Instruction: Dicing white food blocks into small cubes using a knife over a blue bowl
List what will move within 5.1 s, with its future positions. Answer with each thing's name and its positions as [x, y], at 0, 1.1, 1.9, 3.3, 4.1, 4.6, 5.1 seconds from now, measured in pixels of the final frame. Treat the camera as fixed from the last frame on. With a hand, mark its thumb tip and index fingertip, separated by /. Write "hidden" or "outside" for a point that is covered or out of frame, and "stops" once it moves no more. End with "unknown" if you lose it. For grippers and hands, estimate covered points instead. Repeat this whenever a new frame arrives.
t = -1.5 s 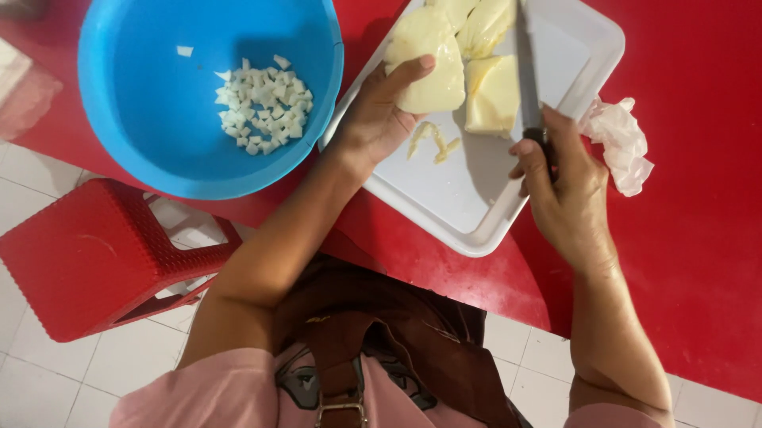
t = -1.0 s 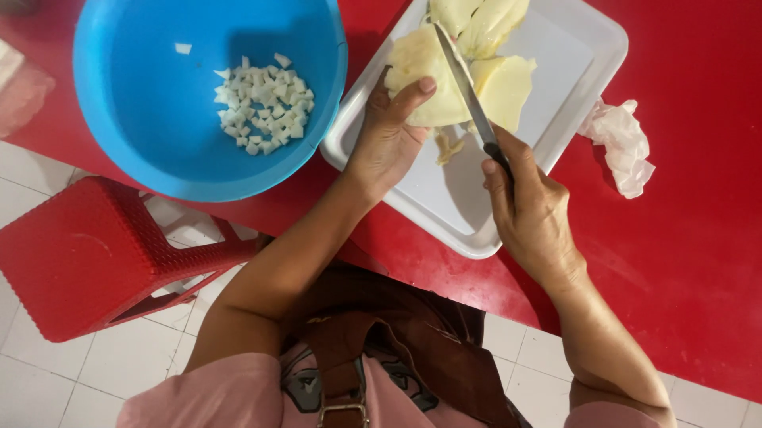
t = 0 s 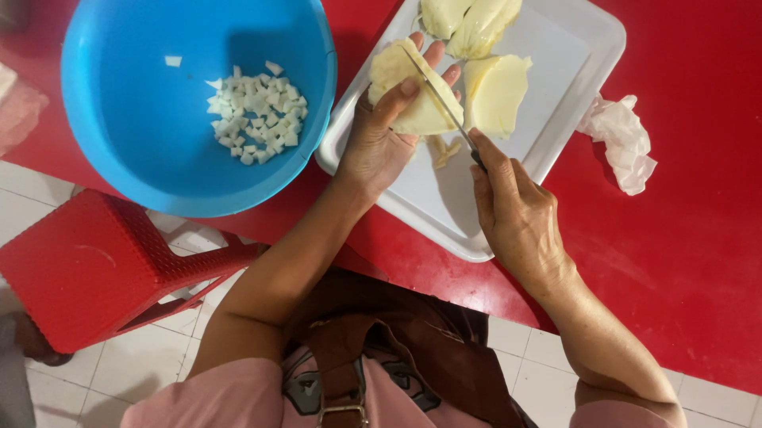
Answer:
black-handled kitchen knife: [457, 124] [459, 133] [460, 124] [453, 136] [455, 126] [500, 90] [500, 84]
pale wedge-shaped food block: [414, 89] [418, 100] [407, 113] [410, 99] [405, 107] [414, 115] [422, 131]
long white food slice: hidden hidden hidden hidden hidden [453, 102] [466, 129]
left hand: [413, 85]/[418, 37] [416, 91]/[422, 46] [412, 94]/[413, 82] [417, 91]/[421, 49] [401, 84]/[407, 58] [412, 91]/[435, 63] [426, 112]/[447, 95]
right hand: [481, 170]/[477, 136] [474, 170]/[473, 139] [471, 155]/[466, 140] [461, 173]/[464, 128] [470, 158]/[465, 110] [475, 128]/[475, 115] [467, 127]/[476, 130]

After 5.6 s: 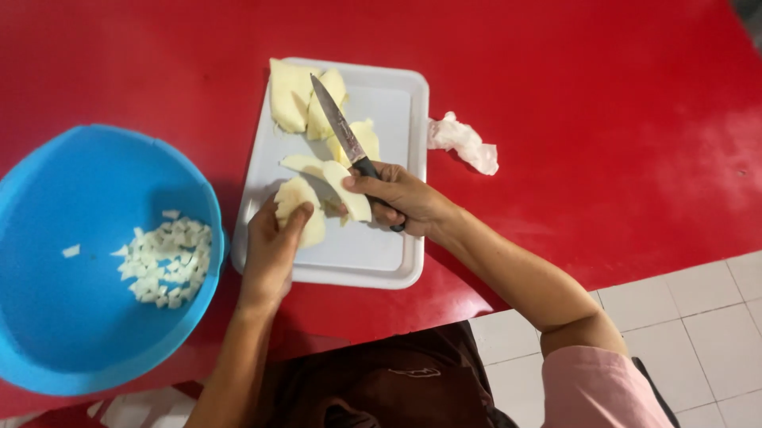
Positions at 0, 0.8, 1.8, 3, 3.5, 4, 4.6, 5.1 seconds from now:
black-handled kitchen knife: [352, 149] [317, 164] [299, 160] [148, 217] [138, 223] [120, 231] [129, 223] [140, 214]
long white food slice: [348, 191] [323, 210] [142, 222] [43, 226] [32, 234] [45, 229] [55, 221] [84, 232]
left hand: [309, 203]/[307, 186] [287, 194]/[316, 178] [68, 230]/[146, 167] outside/[22, 164] outside/[14, 171] outside/[17, 178] outside/[24, 176] [12, 229]/[72, 193]
right hand: [345, 182]/[364, 185] [318, 211]/[313, 192] [336, 199]/[329, 175] [231, 231]/[167, 217] [212, 237]/[147, 224] [198, 252]/[140, 221] [223, 231]/[152, 219] [217, 241]/[172, 209]

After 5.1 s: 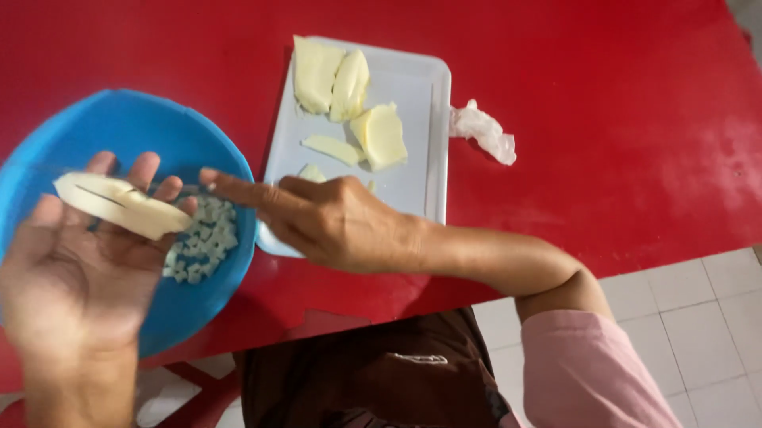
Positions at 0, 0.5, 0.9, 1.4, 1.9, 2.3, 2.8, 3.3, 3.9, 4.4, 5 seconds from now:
black-handled kitchen knife: [190, 185] [191, 192] [216, 171] [210, 199] [225, 199] [216, 207] [227, 183] [216, 202] [206, 210] [199, 220] [199, 219]
long white food slice: [123, 204] [110, 222] [127, 216] [108, 249] [93, 267] [115, 267] [122, 263] [114, 266] [108, 265] stops
left hand: [54, 196]/[108, 164] [64, 195]/[116, 177] [85, 195]/[127, 171] [88, 221]/[132, 204] [105, 244]/[134, 216] [129, 247]/[154, 234] [129, 250]/[154, 215] [82, 237]/[143, 216] [83, 241]/[129, 219] [90, 250]/[129, 221] [77, 246]/[114, 217]
right hand: [260, 218]/[227, 181] [263, 214]/[225, 182] [290, 195]/[246, 171] [258, 214]/[218, 189] [280, 191]/[233, 193] [283, 158]/[216, 196] [276, 167]/[237, 164] [268, 213]/[232, 187] [254, 217]/[210, 197] [245, 227]/[201, 206] [250, 226]/[207, 203]

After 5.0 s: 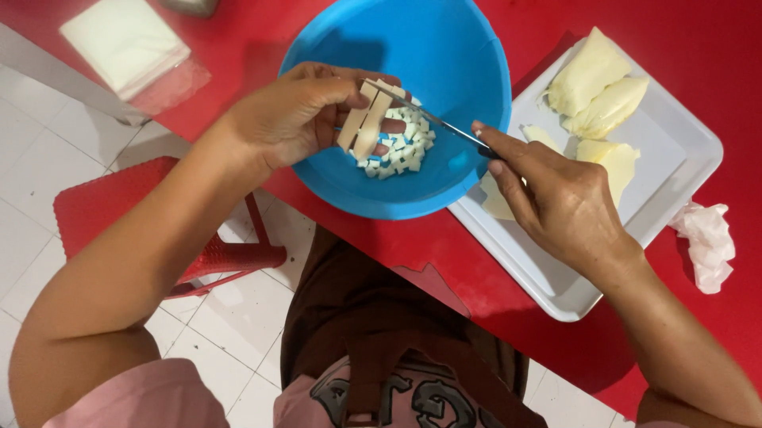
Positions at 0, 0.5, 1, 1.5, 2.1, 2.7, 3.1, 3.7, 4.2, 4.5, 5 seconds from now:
black-handled kitchen knife: [464, 136] [459, 134] [454, 138] [460, 130] [446, 139] [451, 140] [452, 147] [449, 142] [450, 146] [464, 131] [457, 146]
left hand: [374, 91]/[400, 86] [378, 98]/[402, 89] [363, 100]/[392, 85] [362, 98]/[393, 85] [353, 102]/[382, 84] [358, 63]/[377, 75] [357, 56]/[381, 79] [352, 46]/[369, 69] [362, 53]/[375, 71] [358, 50]/[380, 65] [365, 59]/[386, 71]
right hand: [495, 171]/[484, 128] [487, 168]/[476, 127] [484, 175]/[474, 132] [488, 167]/[477, 124] [479, 176]/[465, 134] [485, 179]/[472, 134] [482, 183]/[465, 139] [483, 179]/[467, 137] [480, 180]/[464, 137] [494, 167]/[484, 127] [485, 174]/[470, 136]

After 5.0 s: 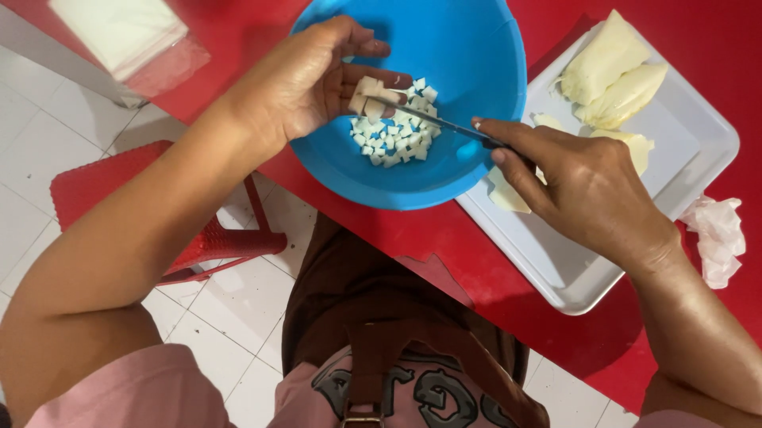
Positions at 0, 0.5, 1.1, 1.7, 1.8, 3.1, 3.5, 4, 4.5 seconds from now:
black-handled kitchen knife: [469, 132] [470, 134] [478, 127] [388, 69] [399, 49] [447, 89] [437, 93] [444, 90] [446, 95]
long white food slice: [369, 99] [366, 101] [375, 101] [389, 102] [393, 99] [358, 37] [363, 28] [365, 18] [373, 21]
left hand: [374, 36]/[395, 51] [376, 37]/[400, 51] [378, 35]/[398, 47] [366, 22]/[407, 54] [373, 40]/[411, 61] [368, 46]/[369, 24] [366, 43]/[371, 6] [366, 33]/outside [365, 30]/[385, 3]
right hand: [498, 162]/[483, 121] [508, 165]/[484, 129] [491, 175]/[493, 118] [391, 129]/[419, 107] [392, 116]/[423, 94] [474, 133]/[468, 83] [465, 133]/[458, 85] [473, 132]/[464, 86] [472, 139]/[465, 85]

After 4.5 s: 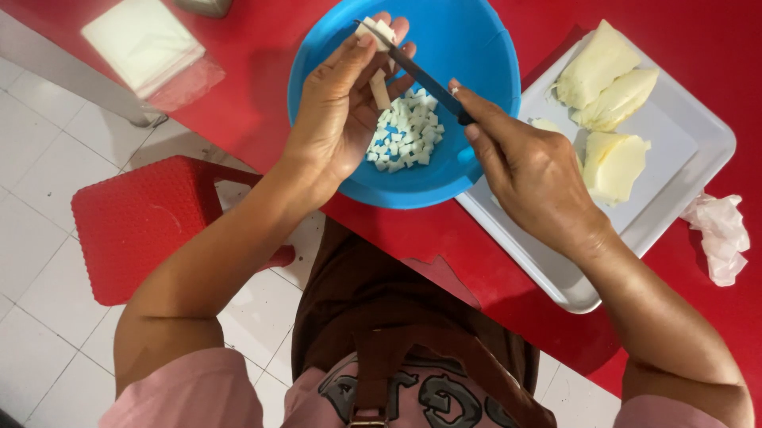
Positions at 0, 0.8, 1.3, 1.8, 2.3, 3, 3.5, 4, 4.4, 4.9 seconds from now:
black-handled kitchen knife: [444, 97] [458, 96] [472, 95] [471, 104] [466, 106] [464, 109] [478, 98] [488, 109] [486, 112] [478, 112]
long white food slice: [375, 33] [381, 38] [389, 66] [386, 80] [382, 82] [380, 82] [383, 77] [381, 82] [384, 67] [378, 68]
left hand: [368, 41]/[386, 17] [373, 34]/[387, 19] [380, 61]/[402, 57] [375, 78]/[405, 72] [368, 78]/[402, 71] [367, 78]/[396, 66] [384, 78]/[398, 68] [376, 77]/[396, 65] [385, 63]/[385, 62] [377, 80]/[378, 37]
right hand: [470, 138]/[461, 88] [489, 126]/[465, 89] [501, 127]/[490, 85] [509, 129]/[492, 94] [504, 133]/[487, 97] [503, 135]/[485, 98] [510, 124]/[499, 89] [515, 140]/[503, 99] [513, 143]/[502, 103] [503, 141]/[494, 102]

